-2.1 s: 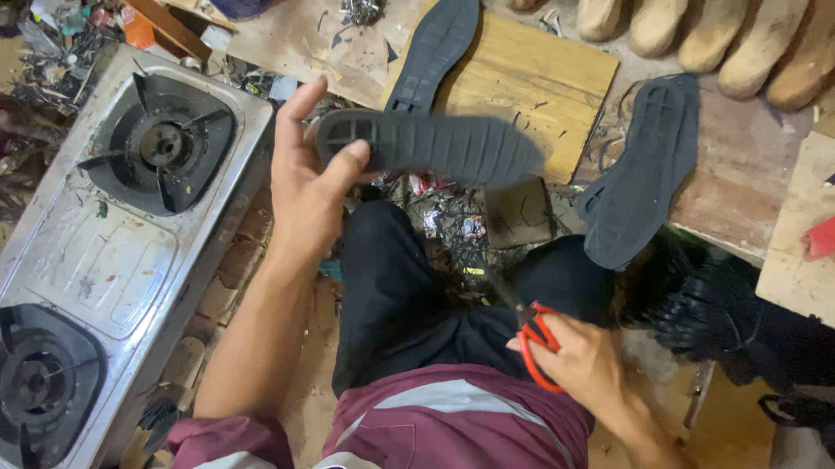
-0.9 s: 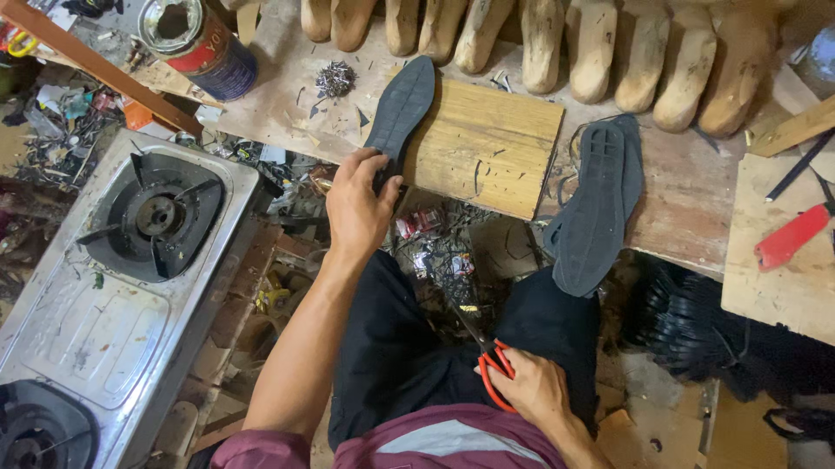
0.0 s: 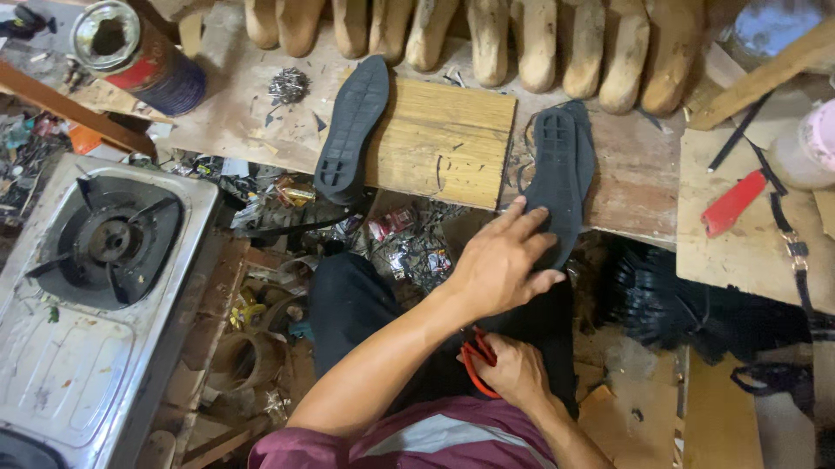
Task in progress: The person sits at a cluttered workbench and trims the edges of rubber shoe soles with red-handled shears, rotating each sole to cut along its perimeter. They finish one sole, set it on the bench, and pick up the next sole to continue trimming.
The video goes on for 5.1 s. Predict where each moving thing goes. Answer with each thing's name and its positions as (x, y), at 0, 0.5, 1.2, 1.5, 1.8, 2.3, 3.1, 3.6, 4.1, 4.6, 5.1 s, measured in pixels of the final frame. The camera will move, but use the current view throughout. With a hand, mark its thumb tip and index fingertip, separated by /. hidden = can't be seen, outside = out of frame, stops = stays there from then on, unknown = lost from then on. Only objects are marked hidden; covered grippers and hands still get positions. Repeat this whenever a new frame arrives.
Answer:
red-handled shears: (475, 354) (516, 316) (481, 310) (466, 331) (461, 351) (467, 351) (464, 349) (466, 347) (470, 342) (454, 334) (449, 339)
black rubber shoe sole: (555, 189) (427, 293) (405, 293) (311, 277) (321, 272) (339, 285) (336, 286) (361, 290) (357, 278) (373, 296) (384, 306)
left hand: (557, 277)/(552, 240) (392, 256)/(415, 263) (416, 331)/(421, 305) (330, 289)/(317, 263) (345, 295)/(332, 270) (362, 307)/(351, 275) (359, 309)/(347, 278) (385, 319)/(376, 287) (349, 294)/(348, 273) (365, 305)/(363, 286) (375, 315)/(375, 297)
right hand: (461, 354)/(482, 348) (498, 333)/(495, 328) (457, 332)/(466, 312) (460, 360)/(467, 332) (452, 380)/(460, 354) (460, 377)/(465, 359) (459, 384)/(459, 347) (455, 383)/(462, 357) (455, 368)/(464, 345) (443, 369)/(454, 335) (434, 373)/(449, 339)

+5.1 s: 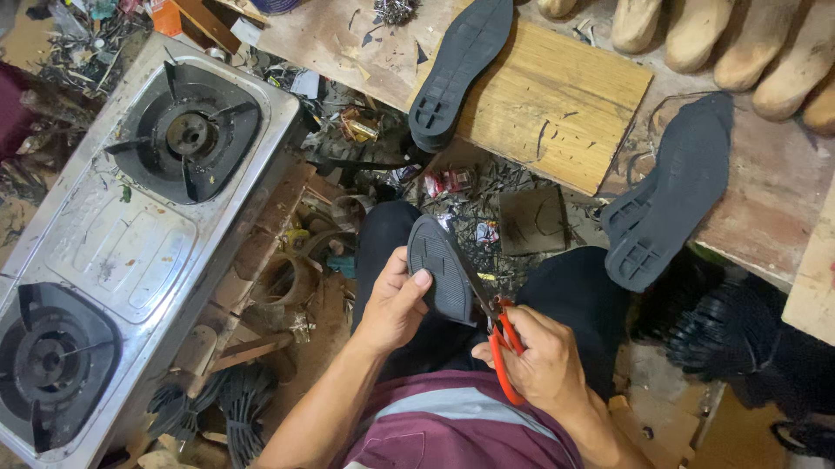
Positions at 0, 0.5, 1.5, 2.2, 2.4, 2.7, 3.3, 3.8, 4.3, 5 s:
red-handled shears: (496, 320) (497, 318) (500, 316) (511, 319) (515, 321) (521, 330) (535, 349) (529, 352) (530, 356) (555, 283)
black rubber shoe sole: (441, 270) (444, 273) (449, 285) (445, 285) (441, 287) (432, 293) (417, 313) (425, 315) (425, 319) (503, 299)
left hand: (424, 275)/(428, 257) (428, 277)/(432, 261) (434, 286)/(439, 274) (430, 286)/(441, 270) (422, 286)/(433, 273) (417, 288)/(431, 278) (407, 309)/(425, 299) (414, 311)/(432, 300) (412, 317)/(432, 304) (471, 323)/(482, 306)
right hand: (472, 349)/(496, 320) (472, 349)/(500, 323) (475, 342)/(502, 314) (486, 349)/(516, 321) (493, 355)/(520, 324) (502, 369)/(530, 334) (528, 397)/(552, 355) (520, 400)/(542, 352) (526, 404)/(549, 364) (522, 312)/(528, 304)

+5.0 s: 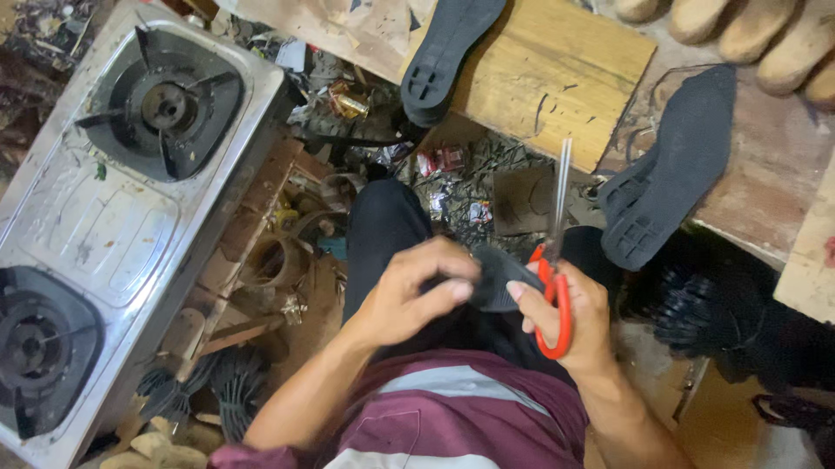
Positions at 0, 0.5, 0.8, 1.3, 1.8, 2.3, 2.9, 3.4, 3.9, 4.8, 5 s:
red-handled shears: (551, 263) (517, 308) (508, 318) (503, 322) (504, 327) (507, 327) (503, 326) (503, 329) (497, 334) (495, 336) (509, 329)
black rubber shoe sole: (498, 279) (440, 233) (411, 225) (414, 231) (409, 231) (418, 242) (407, 234) (416, 229) (431, 260) (445, 283) (455, 281)
left hand: (466, 303)/(477, 286) (434, 258)/(434, 221) (406, 244)/(396, 203) (408, 255)/(400, 212) (404, 257)/(395, 212) (413, 269)/(412, 228) (409, 254)/(406, 218) (409, 253)/(416, 227) (425, 257)/(428, 231) (446, 269)/(449, 240) (449, 267)/(449, 237)
right hand: (516, 293)/(523, 284) (487, 325)/(499, 306) (491, 347)/(512, 318) (484, 348)/(507, 329) (486, 358)/(507, 341) (487, 360)/(516, 335) (488, 359)/(507, 331) (488, 356)/(506, 344) (484, 361)/(500, 350) (479, 344)/(473, 344) (489, 353)/(482, 335)

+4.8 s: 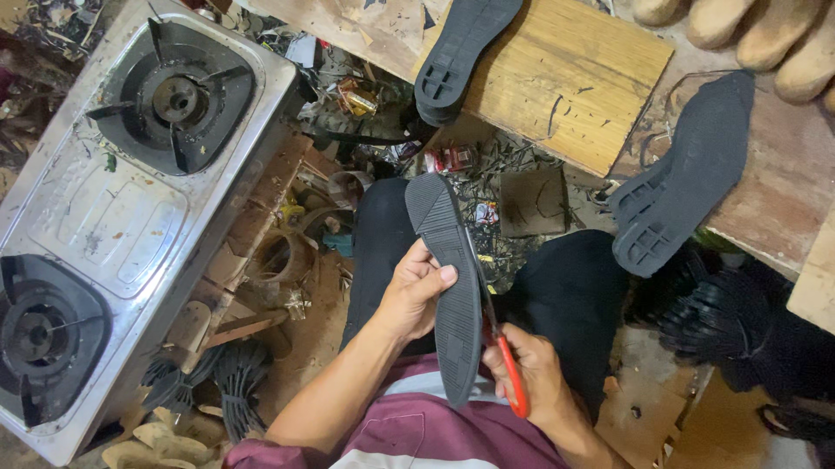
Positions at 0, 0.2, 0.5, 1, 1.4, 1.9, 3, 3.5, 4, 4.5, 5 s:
red-handled shears: (500, 339) (514, 333) (516, 325) (512, 299) (515, 311) (523, 316) (510, 300) (508, 282) (507, 287) (518, 284) (535, 296)
black rubber shoe sole: (451, 284) (461, 283) (461, 270) (459, 259) (458, 257) (452, 265) (436, 263) (427, 278) (435, 289) (422, 299) (411, 313)
left hand: (453, 271)/(456, 241) (456, 269)/(457, 238) (422, 228)/(434, 208) (432, 259)/(436, 221) (429, 263)/(437, 233) (426, 265)/(441, 243) (428, 247)/(450, 210) (400, 223)/(443, 212) (412, 241)/(449, 212) (407, 241)/(455, 217) (408, 246)/(459, 237)
right hand: (484, 347)/(477, 346) (494, 355)/(487, 337) (491, 337)/(509, 330) (484, 334)/(513, 295) (489, 342)/(515, 310) (500, 351)/(531, 320) (495, 322)/(514, 309) (488, 309)/(525, 277) (490, 313)/(525, 302) (501, 321)/(542, 290) (521, 332)/(555, 291)

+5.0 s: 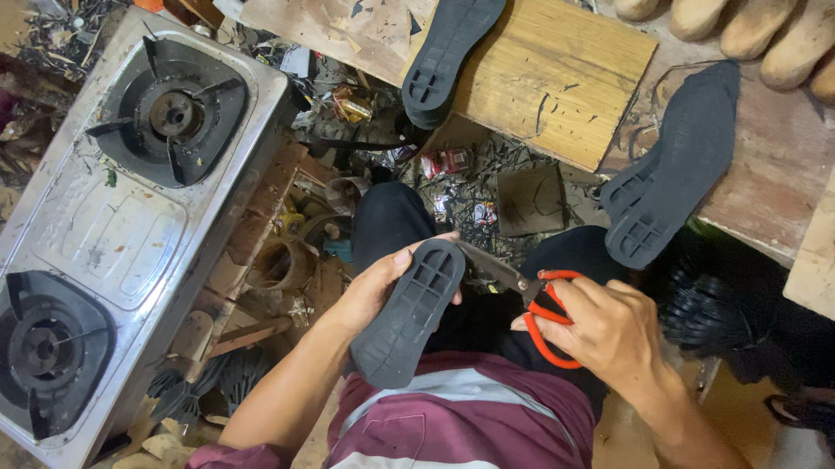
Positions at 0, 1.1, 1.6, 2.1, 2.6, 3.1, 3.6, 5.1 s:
red-handled shears: (532, 292) (538, 297) (495, 288) (542, 271) (626, 260) (581, 299) (560, 302) (568, 325)
black rubber shoe sole: (408, 313) (410, 318) (421, 258) (427, 253) (456, 239) (447, 38) stops
left hand: (403, 247)/(455, 237) (408, 247)/(457, 248) (365, 188)/(424, 187) (329, 198)/(381, 186) (381, 232)/(390, 186) (411, 89)/(390, 52) (436, 167)/(422, 132) (491, 342)/(496, 337)
right hand: (521, 328)/(552, 286) (532, 336)/(560, 296) (470, 332)/(470, 296) (508, 314)/(512, 282) (579, 289)/(584, 264) (547, 319)/(550, 298) (528, 324)/(534, 304) (532, 345)/(538, 323)

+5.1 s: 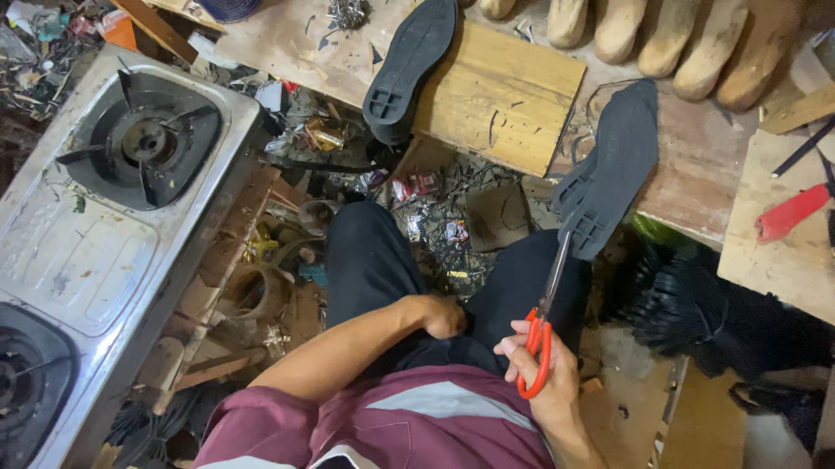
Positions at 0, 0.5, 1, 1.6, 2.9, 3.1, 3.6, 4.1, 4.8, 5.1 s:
red-handled shears: (540, 323) (622, 269) (628, 264) (528, 303) (475, 305) (480, 303) (477, 304) (471, 287) (472, 287) (474, 292)
black rubber shoe sole: (614, 169) (614, 169) (614, 170) (447, 248) (417, 254) (415, 255) (417, 261) (421, 259) (418, 265) (419, 270)
left hand: (470, 348)/(475, 344) (465, 359)/(485, 337) (465, 320)/(475, 300) (441, 237)/(448, 214) (413, 276)/(421, 251) (407, 273)/(416, 250) (402, 266)/(412, 252) (405, 261)/(413, 247) (399, 268)/(407, 261) (402, 269)/(411, 264)
right hand: (508, 346)/(513, 325) (575, 279)/(600, 269) (586, 256)/(598, 252) (516, 333)/(503, 320) (457, 337)/(485, 318) (458, 334)/(483, 309) (458, 331)/(483, 306) (448, 322)/(478, 294) (451, 327)/(480, 288) (452, 331)/(483, 297)

